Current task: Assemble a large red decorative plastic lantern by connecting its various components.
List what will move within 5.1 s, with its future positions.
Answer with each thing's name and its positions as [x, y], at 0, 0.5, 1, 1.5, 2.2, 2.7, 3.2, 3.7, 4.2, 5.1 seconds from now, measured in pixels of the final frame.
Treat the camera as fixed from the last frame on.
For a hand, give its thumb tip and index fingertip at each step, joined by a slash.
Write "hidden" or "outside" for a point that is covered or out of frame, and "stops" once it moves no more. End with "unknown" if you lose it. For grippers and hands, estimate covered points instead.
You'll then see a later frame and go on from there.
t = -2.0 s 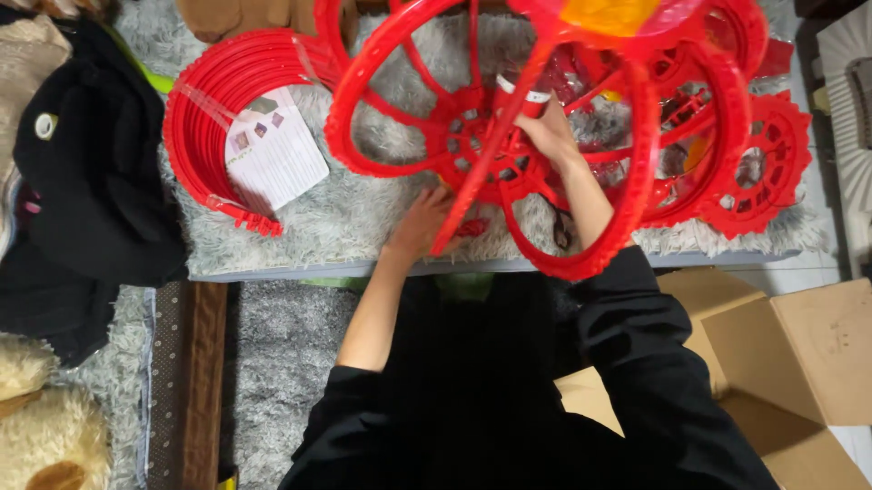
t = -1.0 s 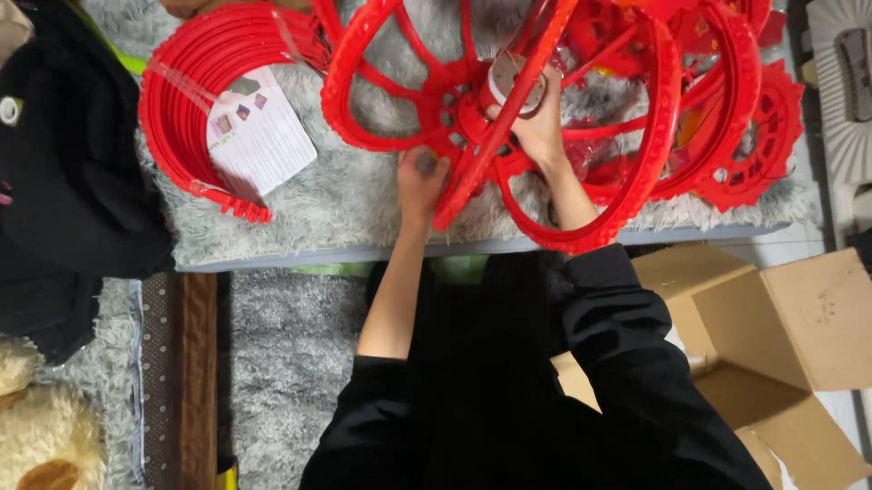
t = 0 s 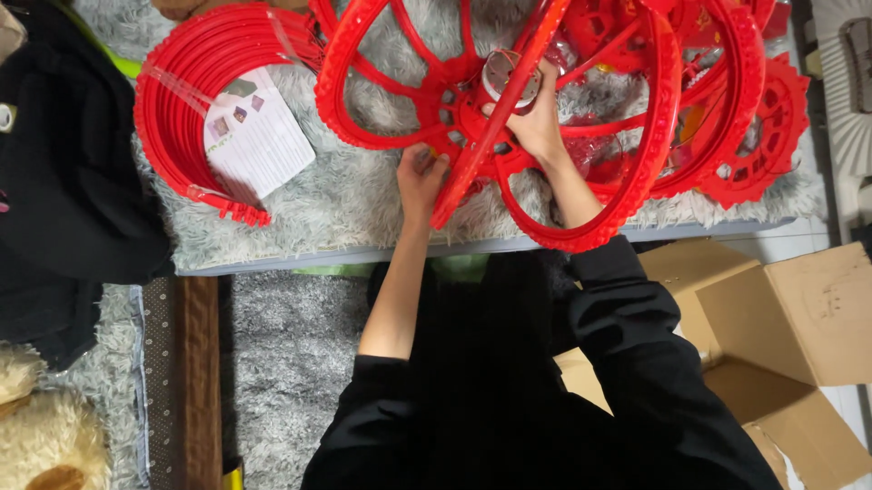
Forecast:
red and white lamp motor unit: [511, 82] [500, 86] [508, 104] [495, 90] [507, 99] [508, 96] [509, 93] [513, 82] stops
left hand: [443, 157]/[430, 148] [440, 161]/[429, 154] [457, 191]/[453, 181] [461, 140]/[461, 118] [468, 147]/[463, 116] [465, 153]/[458, 110] [468, 151]/[469, 106] [468, 139]/[464, 92] [467, 142]/[470, 95] [462, 142]/[463, 130]
right hand: [485, 107]/[530, 60] [477, 117]/[515, 60] [491, 131]/[524, 78] [501, 134]/[505, 102] [483, 141]/[518, 84] [483, 126]/[524, 76] [491, 121]/[526, 62] [502, 96]/[542, 54] [520, 100]/[545, 60] [516, 105]/[546, 59]

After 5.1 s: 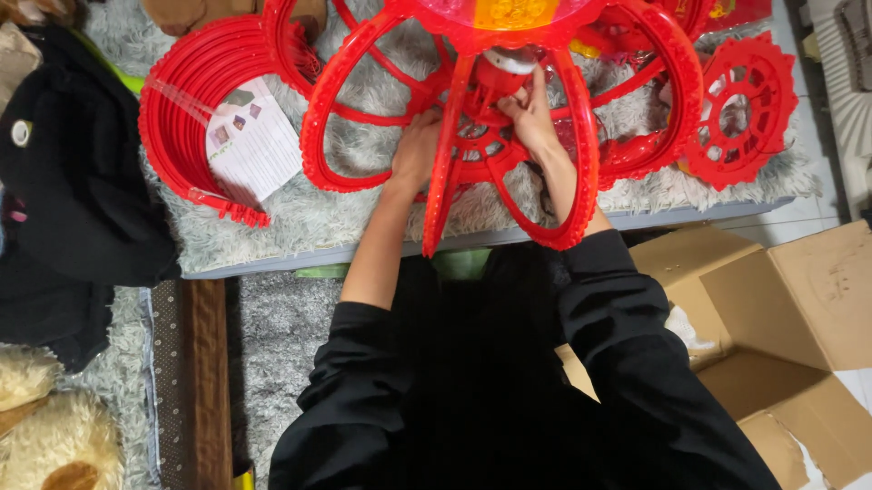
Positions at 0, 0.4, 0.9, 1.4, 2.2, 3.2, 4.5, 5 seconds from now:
red and white lamp motor unit: [501, 79] [495, 79] [484, 91] [484, 97] [481, 94] [482, 85] [478, 91] [522, 92]
left hand: [449, 140]/[450, 128] [451, 144]/[449, 126] [462, 146]/[448, 108] [453, 143]/[443, 118] [461, 142]/[448, 104] [462, 151]/[449, 113] [460, 147]/[445, 104] [467, 148]/[451, 93]
right hand: [500, 101]/[527, 55] [489, 107]/[513, 58] [484, 119]/[487, 72] [494, 128]/[503, 79] [469, 118]/[484, 62] [465, 110]/[486, 56] [469, 118]/[486, 73] [521, 95]/[554, 63]

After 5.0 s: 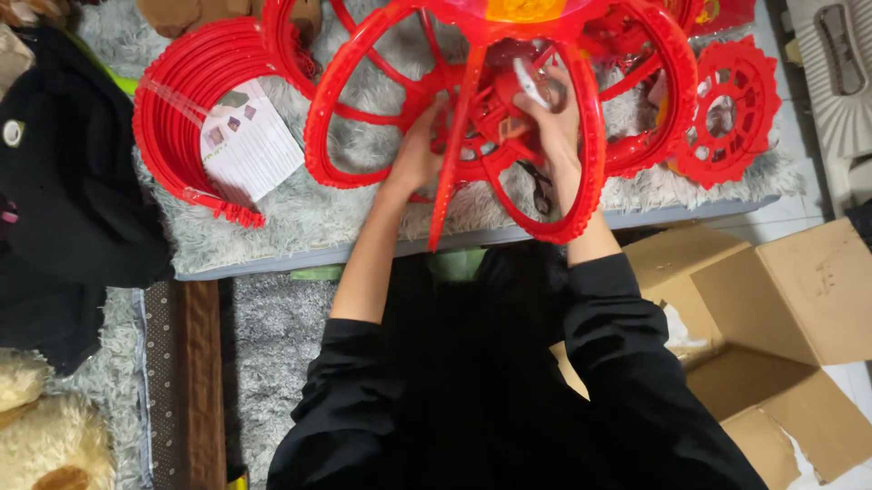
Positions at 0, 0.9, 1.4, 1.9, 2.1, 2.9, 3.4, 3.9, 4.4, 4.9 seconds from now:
red ribbed lantern frame: [493, 79] [499, 75] [426, 49] [414, 39] [402, 6] [478, 15] [437, 49] stops
red and white lamp motor unit: [518, 95] [536, 139] [516, 108] [503, 109] [521, 79] [524, 53] [472, 115] [465, 111] [482, 126] [482, 126]
left hand: [465, 150]/[448, 97] [462, 259]/[449, 256] [370, 223]/[360, 232] [342, 230]/[356, 244] [328, 219]/[354, 236] [395, 157]/[403, 189] [368, 207]/[384, 228] [359, 216]/[358, 201] [420, 78]/outside [426, 38]/outside
right hand: [517, 99]/[548, 68] [524, 123]/[554, 111] [486, 131]/[524, 88] [465, 128]/[510, 82] [481, 108]/[530, 57] [498, 40]/[553, 21] [468, 121]/[503, 92] [472, 147]/[496, 98] [509, 86]/[484, 81] [464, 51]/[464, 110]

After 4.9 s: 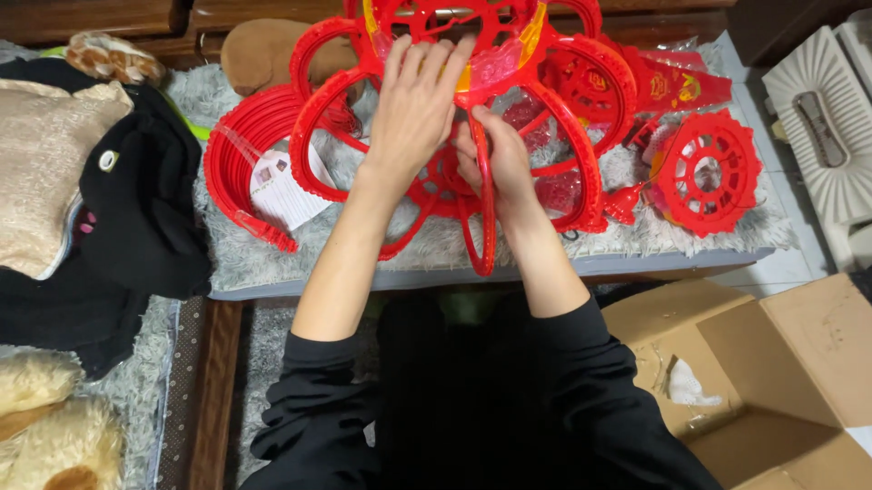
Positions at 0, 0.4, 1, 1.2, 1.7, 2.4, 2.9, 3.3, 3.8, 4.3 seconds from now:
red ribbed lantern frame: [456, 106] [460, 108] [452, 119] [457, 119] [467, 115] [482, 108] [476, 101] [472, 100] [470, 93] [477, 97]
left hand: [446, 98]/[466, 39] [447, 100]/[486, 44] [448, 106]/[470, 44] [451, 107]/[471, 43] [435, 80]/[464, 52] [438, 163]/[445, 135] [476, 123]/[512, 63] [456, 150]/[508, 84] [463, 148]/[505, 86] [486, 140]/[515, 95]
right hand: [475, 106]/[474, 151] [476, 106]/[476, 152] [491, 142]/[476, 120] [549, 131]/[543, 114] [562, 99]/[548, 135] [506, 179]/[508, 162] [474, 141]/[478, 125] [475, 161]/[485, 158] [478, 158]/[486, 162] [481, 162]/[489, 151]

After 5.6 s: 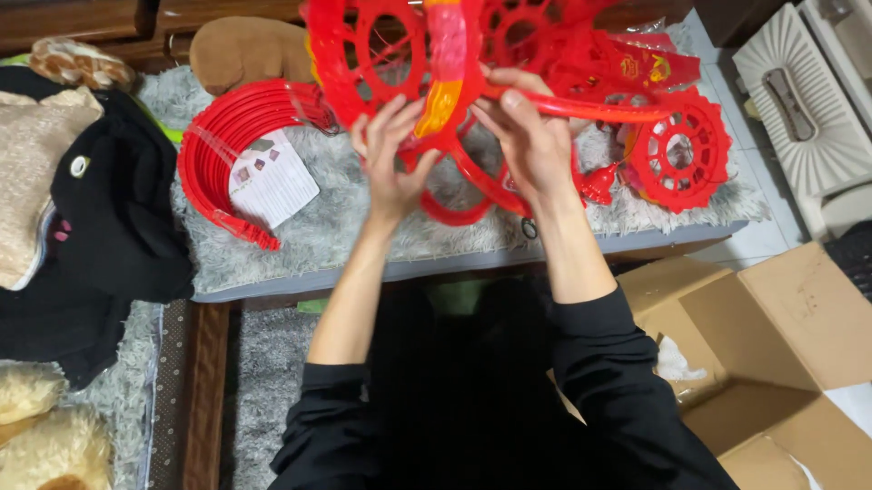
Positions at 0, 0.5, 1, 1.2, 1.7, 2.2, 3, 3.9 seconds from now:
red ribbed lantern frame: [477, 68] [480, 76] [391, 118] [387, 114] [398, 101] [426, 94] [432, 65] [402, 78]
left hand: [443, 146]/[422, 122] [434, 185]/[391, 158] [349, 186]/[321, 182] [351, 197]/[329, 192] [351, 187]/[322, 183] [335, 125]/[302, 102] [423, 197]/[424, 207] [451, 140]/[486, 125]
right hand: [502, 100]/[494, 79] [408, 168]/[399, 155] [341, 228]/[339, 221] [348, 234]/[345, 228] [355, 233]/[347, 217] [462, 219]/[460, 201] [526, 120]/[554, 101] [445, 131]/[465, 107]

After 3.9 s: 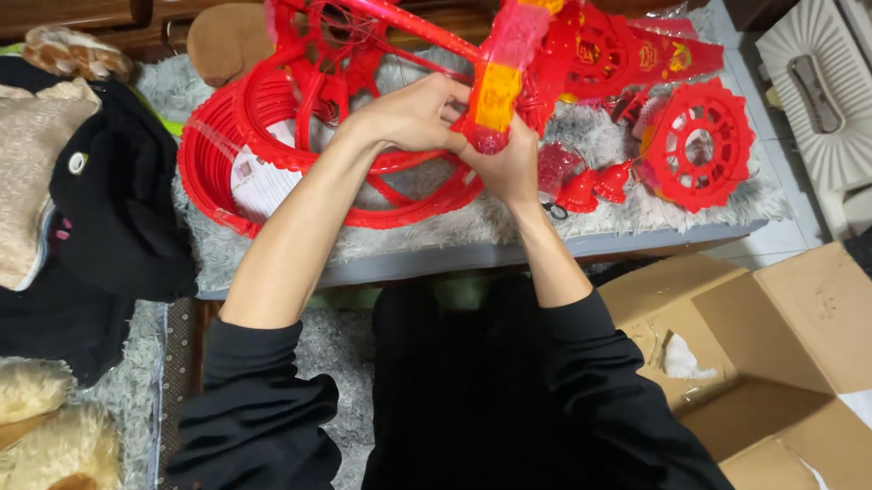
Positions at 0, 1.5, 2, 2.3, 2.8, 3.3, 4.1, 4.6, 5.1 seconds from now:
red ribbed lantern frame: [409, 82] [394, 62] [389, 55] [375, 41] [386, 49] [379, 47] [378, 56] [367, 72] [368, 90]
round red lantern cap with yellow and pink trim: [695, 144] [695, 144] [695, 144] [695, 144] [693, 147] [755, 120] [573, 104] [574, 116] [574, 116]
left hand: [459, 148]/[496, 133] [457, 124]/[489, 100] [436, 110]/[468, 80] [414, 97]/[433, 67] [408, 74]/[397, 48] [408, 77]/[400, 48] [408, 90]/[416, 66] [415, 95]/[423, 72] [431, 144]/[436, 114]
right hand: [453, 136]/[474, 111] [499, 59]/[485, 81] [533, 117]/[536, 100] [674, 143]/[672, 130] [637, 185]/[673, 155] [768, 139]/[770, 132] [623, 126]/[638, 104] [609, 100]/[601, 86] [449, 116]/[477, 80]

